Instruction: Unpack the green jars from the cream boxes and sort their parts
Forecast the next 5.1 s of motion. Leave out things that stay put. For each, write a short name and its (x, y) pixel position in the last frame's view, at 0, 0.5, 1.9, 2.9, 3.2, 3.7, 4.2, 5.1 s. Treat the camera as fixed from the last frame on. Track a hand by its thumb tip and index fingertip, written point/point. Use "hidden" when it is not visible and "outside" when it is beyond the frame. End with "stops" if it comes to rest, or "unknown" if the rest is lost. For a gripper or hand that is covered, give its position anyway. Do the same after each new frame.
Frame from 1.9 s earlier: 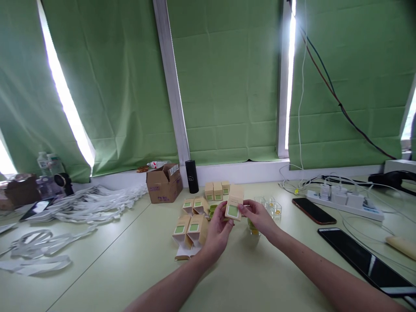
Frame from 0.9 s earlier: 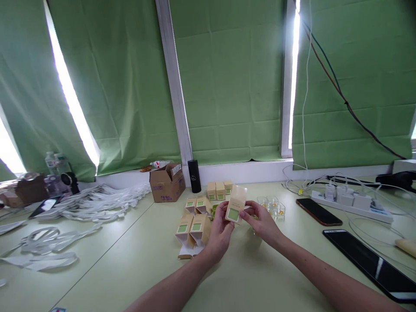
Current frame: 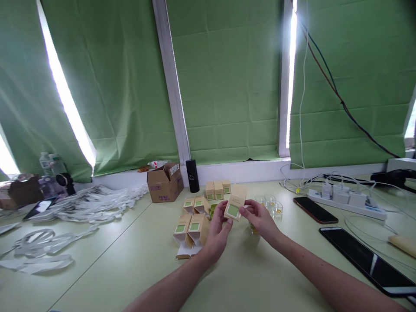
cream cardboard box with green label: (236, 203) (235, 205) (236, 204) (240, 209) (242, 213) (234, 207) (240, 213) (251, 175)
left hand: (233, 219)/(229, 203) (234, 219)/(230, 202) (234, 219)/(228, 205) (234, 217)/(227, 202) (233, 213)/(229, 206) (223, 210)/(223, 212) (222, 213)/(226, 215) (228, 212)/(226, 208)
right hand: (240, 208)/(239, 206) (240, 207)/(240, 207) (241, 206)/(240, 208) (238, 209)/(240, 205) (240, 210)/(241, 204) (246, 209)/(247, 200) (249, 211)/(247, 206) (256, 174)/(260, 174)

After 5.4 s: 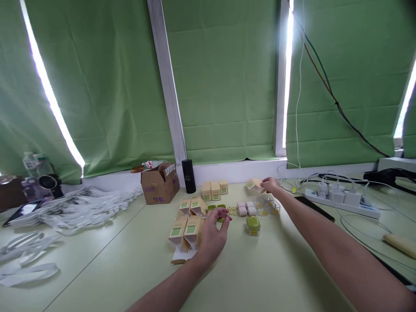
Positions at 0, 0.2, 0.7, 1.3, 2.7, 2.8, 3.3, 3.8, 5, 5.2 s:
green square jar lid: (253, 222) (253, 222) (253, 222) (255, 223) (247, 220) (248, 220) (250, 222) (244, 221) (228, 214) (230, 215)
clear square jar base: (254, 231) (254, 231) (254, 231) (255, 231) (251, 220) (252, 220) (253, 219) (250, 219) (283, 205) (283, 212)
white inner jar cup: hidden hidden hidden hidden (248, 220) (248, 220) hidden hidden (232, 213) (233, 214)
left hand: (227, 218)/(228, 215) (229, 220)/(229, 217) (229, 221)/(231, 217) (231, 224)/(233, 218) (235, 218)/(235, 212) (235, 220)/(235, 214) (237, 224)/(243, 228) (233, 223)/(237, 225) (221, 213)/(220, 214) (223, 212)/(220, 214)

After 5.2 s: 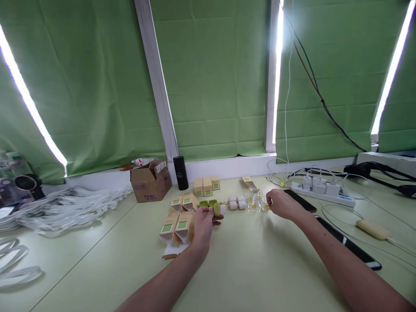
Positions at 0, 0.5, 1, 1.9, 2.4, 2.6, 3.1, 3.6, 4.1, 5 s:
green square jar lid: (217, 210) (218, 210) (218, 210) (225, 218) (229, 211) (231, 210) (229, 214) (226, 216) stops
white inner jar cup: (223, 209) (223, 210) (224, 210) (230, 219) (235, 210) (237, 210) (235, 213) (232, 216) stops
left hand: (213, 207)/(210, 210) (214, 207)/(211, 210) (215, 207)/(212, 211) (224, 214)/(219, 217) (219, 206)/(218, 215) (218, 205)/(215, 212) (225, 212)/(223, 209) (229, 218)/(230, 210) stops
right hand: (277, 206)/(271, 207) (276, 212)/(273, 212) (270, 205)/(265, 199) (238, 221)/(225, 216) (235, 216)/(232, 207) (236, 212)/(234, 206) (233, 216)/(232, 211) (234, 220)/(228, 212) stops

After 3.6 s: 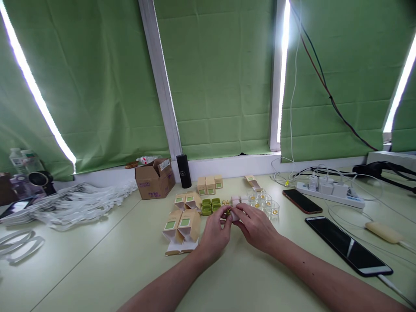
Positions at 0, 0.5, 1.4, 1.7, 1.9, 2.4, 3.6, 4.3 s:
right hand: (237, 219)/(230, 210) (237, 219)/(231, 212) (239, 219)/(229, 209) (238, 217)/(230, 206) (239, 217)/(233, 206) (240, 214)/(236, 203) (236, 219)/(232, 207) (239, 217)/(231, 210)

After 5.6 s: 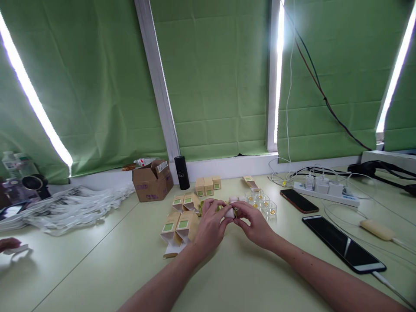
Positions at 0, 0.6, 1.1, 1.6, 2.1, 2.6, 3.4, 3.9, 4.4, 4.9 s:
green square jar lid: (235, 212) hidden hidden (235, 213) (234, 211) (234, 209) (229, 232) stops
white inner jar cup: (229, 213) (231, 213) (233, 215) (229, 213) (228, 212) (223, 206) (215, 201) (230, 211) (243, 200) (245, 208)
left hand: (229, 217)/(234, 206) (232, 219)/(235, 207) (233, 219)/(237, 210) (228, 218)/(232, 207) (225, 216)/(231, 207) (222, 210)/(225, 203) (211, 200)/(213, 198) (233, 214)/(225, 208) (219, 207)/(220, 208) (219, 210)/(221, 212)
right hand: (234, 218)/(229, 208) (237, 213)/(228, 205) (237, 214)/(227, 209) (235, 219)/(228, 205) (234, 217)/(229, 208) (239, 215)/(234, 205) (240, 241)/(234, 228) (232, 219)/(232, 208) (244, 203)/(241, 198) (251, 212)/(245, 206)

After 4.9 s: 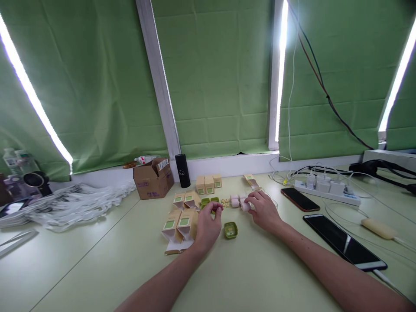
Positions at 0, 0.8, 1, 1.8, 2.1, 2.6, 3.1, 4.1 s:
green square jar lid: (230, 230) (230, 230) (231, 230) (232, 216) (235, 211) (235, 209) (236, 211) (238, 212)
left hand: (220, 208)/(222, 210) (222, 217)/(225, 212) (225, 229)/(230, 214) (228, 227)/(232, 214) (231, 220)/(229, 207) (232, 211)/(225, 207) (231, 211)/(225, 205) (230, 215)/(231, 212)
right hand: (252, 210)/(246, 204) (253, 212)/(247, 205) (254, 211)/(247, 204) (248, 206)/(245, 209) (242, 215)/(239, 205) (236, 216)/(239, 204) (237, 218)/(237, 206) (239, 220)/(236, 205)

